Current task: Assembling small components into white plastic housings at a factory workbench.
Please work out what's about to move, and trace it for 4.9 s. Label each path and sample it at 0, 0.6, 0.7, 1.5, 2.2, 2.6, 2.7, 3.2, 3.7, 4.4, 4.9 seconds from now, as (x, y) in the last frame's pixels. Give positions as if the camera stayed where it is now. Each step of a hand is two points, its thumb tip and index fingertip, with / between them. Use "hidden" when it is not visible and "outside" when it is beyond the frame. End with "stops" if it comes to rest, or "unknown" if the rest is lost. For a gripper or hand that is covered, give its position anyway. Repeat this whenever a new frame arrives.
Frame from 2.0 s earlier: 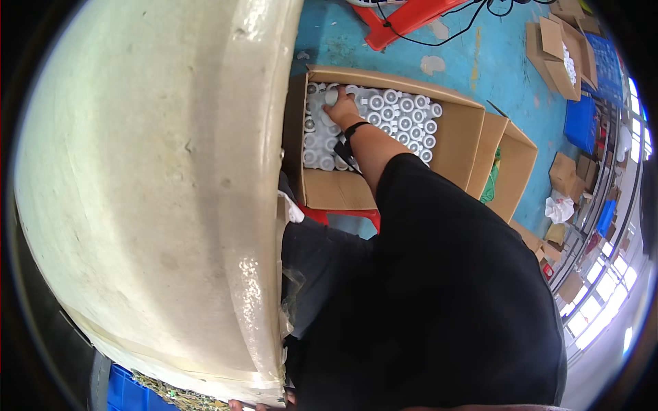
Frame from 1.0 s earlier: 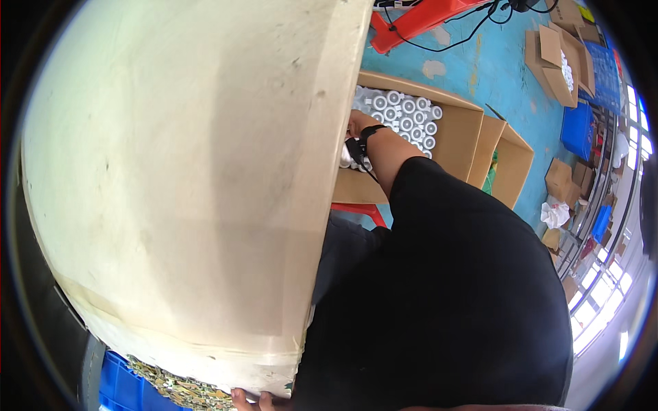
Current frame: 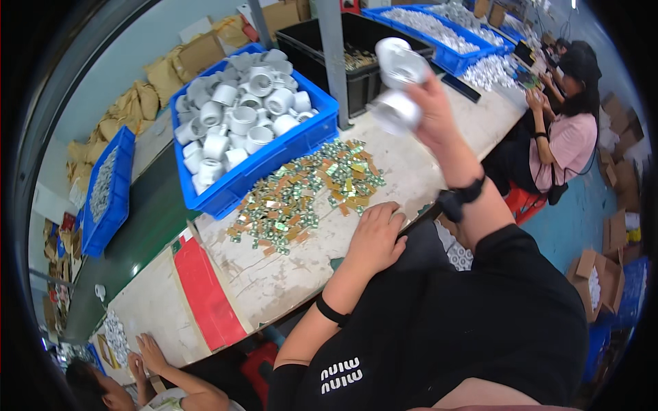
bunch of white plastic housings: (398, 85) (287, 98) (273, 112) hidden hidden hidden hidden hidden hidden hidden hidden
bunch of white plastic housings: hidden hidden hidden hidden (427, 267) (418, 266) (422, 264) (488, 215) (305, 63) hidden hidden
small white motor with wires: hidden hidden hidden hidden hidden hidden hidden (469, 113) (469, 113) (469, 113) (401, 98)
left hand: (403, 236)/(404, 217) (400, 231)/(401, 215) (392, 221)/(386, 201) (284, 156)/(276, 148) (364, 259)/(371, 237) (362, 261)/(370, 240) (369, 256)/(376, 236) (389, 246)/(397, 232) (349, 251)/(347, 248) (308, 196)/(282, 176) (302, 196)/(283, 169)
right hand: (405, 87)/(404, 59) (291, 108)/(279, 80) (289, 111)/(274, 87) (482, 166)/(480, 162) (426, 275)/(424, 268) (419, 272)/(419, 266) (423, 272)/(425, 262) (501, 219)/(488, 206) (309, 97)/(317, 56) (428, 104)/(449, 90) (392, 104)/(396, 90)

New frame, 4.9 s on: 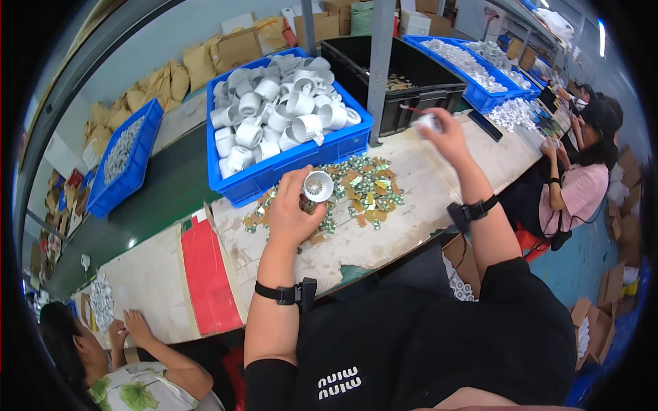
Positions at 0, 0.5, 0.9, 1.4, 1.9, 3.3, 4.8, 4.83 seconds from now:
white plastic housing: (318, 187) (310, 188) (311, 193) (313, 193) (304, 219) hidden hidden hidden
small white motor with wires: (428, 125) (324, 176) (325, 182) (323, 184) hidden hidden hidden hidden
left hand: (322, 201)/(310, 173) (320, 201)/(306, 175) (322, 207)/(310, 173) (325, 208)/(310, 168) (291, 192)/(299, 184) (319, 200)/(319, 196) (221, 224)/(216, 221) (213, 227)/(206, 222)
right hand: (419, 130)/(424, 117) (331, 199)/(311, 170) (332, 198)/(317, 172) (331, 200)/(317, 174) (331, 211)/(319, 197) (330, 194)/(333, 193) (305, 181)/(313, 187) (305, 179)/(314, 187)

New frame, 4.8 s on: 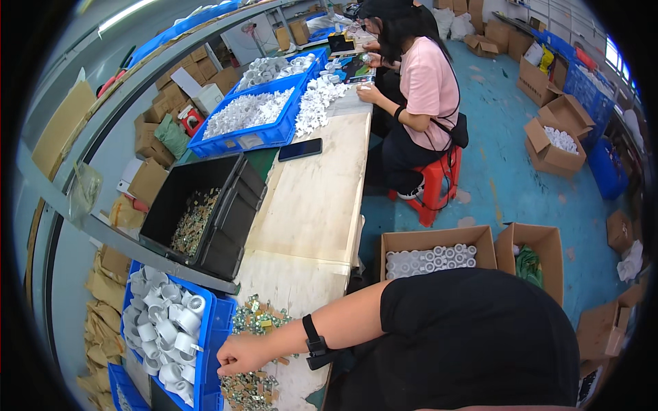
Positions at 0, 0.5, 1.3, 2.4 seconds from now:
left hand: outside outside outside (303, 399)/(301, 398)
right hand: (223, 375)/(235, 369) (230, 377)/(238, 372) (255, 369)/(257, 365) unknown

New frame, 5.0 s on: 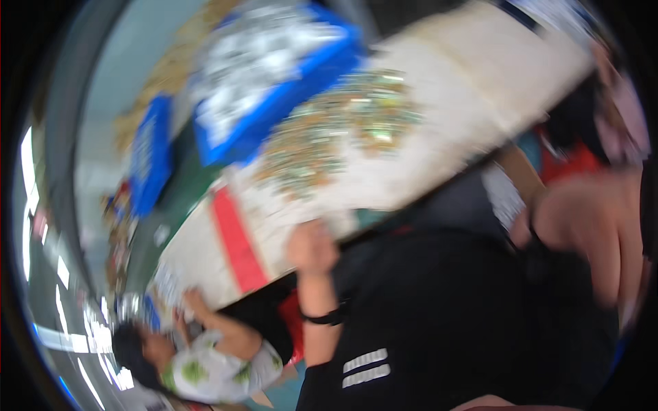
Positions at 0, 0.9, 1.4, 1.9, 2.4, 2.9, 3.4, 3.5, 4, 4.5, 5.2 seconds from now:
bunch of white plastic housings: hidden (513, 205) (511, 206) (516, 210) (491, 227) (500, 202) (457, 91) (358, 66) (246, 20) hidden hidden
left hand: (320, 227)/(319, 223) (451, 181)/(455, 136) (449, 180)/(454, 137) (465, 173)/(459, 133) (445, 178)/(449, 139) (446, 187)/(454, 140) (408, 207)/(413, 188) (378, 216)/(377, 201) (363, 236)/(362, 231) (393, 211)/(394, 196) (414, 200)/(407, 164)

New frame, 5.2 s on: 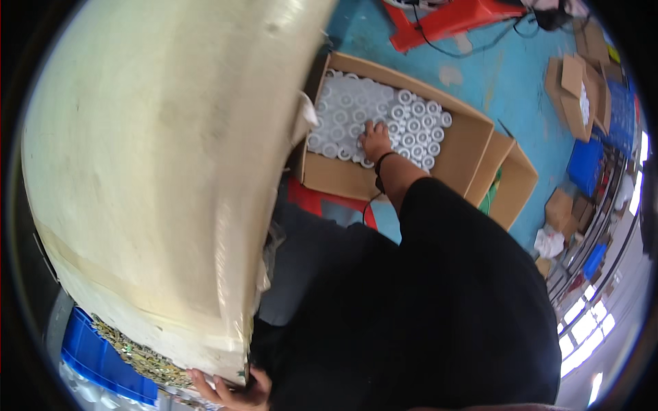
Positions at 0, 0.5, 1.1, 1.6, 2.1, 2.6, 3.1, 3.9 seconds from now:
bunch of white plastic housings: (368, 136) (361, 135) (404, 357) outside outside hidden hidden hidden
left hand: (246, 367)/(210, 375) (245, 368)/(212, 377) (259, 382)/(253, 389) (244, 374)/(243, 376) (244, 376)/(243, 380) (218, 383)/(208, 386) (247, 359)/(203, 369) (256, 356)/(214, 360)
right hand: (369, 152)/(364, 137) (365, 153)/(360, 133) (482, 364)/(416, 362) outside (128, 408)/outside (405, 211)/(390, 211) (379, 158)/(374, 149) (363, 160)/(361, 151)

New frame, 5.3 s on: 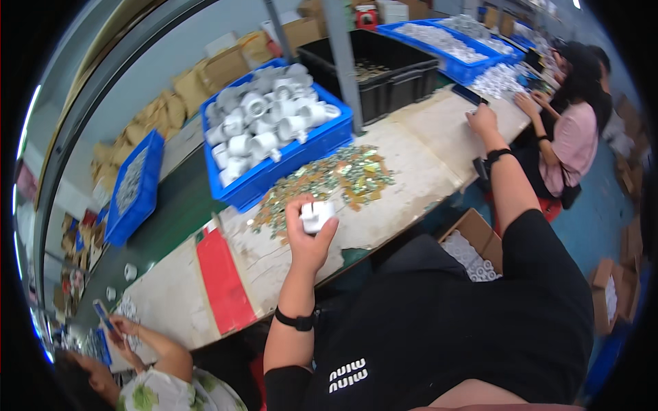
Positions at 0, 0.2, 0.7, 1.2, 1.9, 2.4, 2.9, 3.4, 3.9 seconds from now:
white plastic housing: (317, 216) (301, 189) (304, 186) (309, 189) (316, 190) (297, 212) (306, 215) stops
small white motor with wires: hidden (407, 120) (318, 179) (323, 188) hidden hidden hidden hidden hidden
left hand: (341, 219)/(319, 199) (316, 198)/(297, 169) (310, 195)/(296, 172) (316, 197)/(304, 171) (305, 191)/(292, 169) (266, 191)/(274, 184) (299, 194)/(299, 193) (313, 197)/(311, 197) (312, 198)/(309, 198)
right hand: (474, 117)/(489, 110) (414, 122)/(412, 105) (328, 190)/(311, 170) (336, 192)/(315, 179) (319, 206)/(309, 159) (334, 222)/(342, 209) (324, 193)/(330, 190) (323, 193)/(328, 188) (322, 194)/(324, 190)

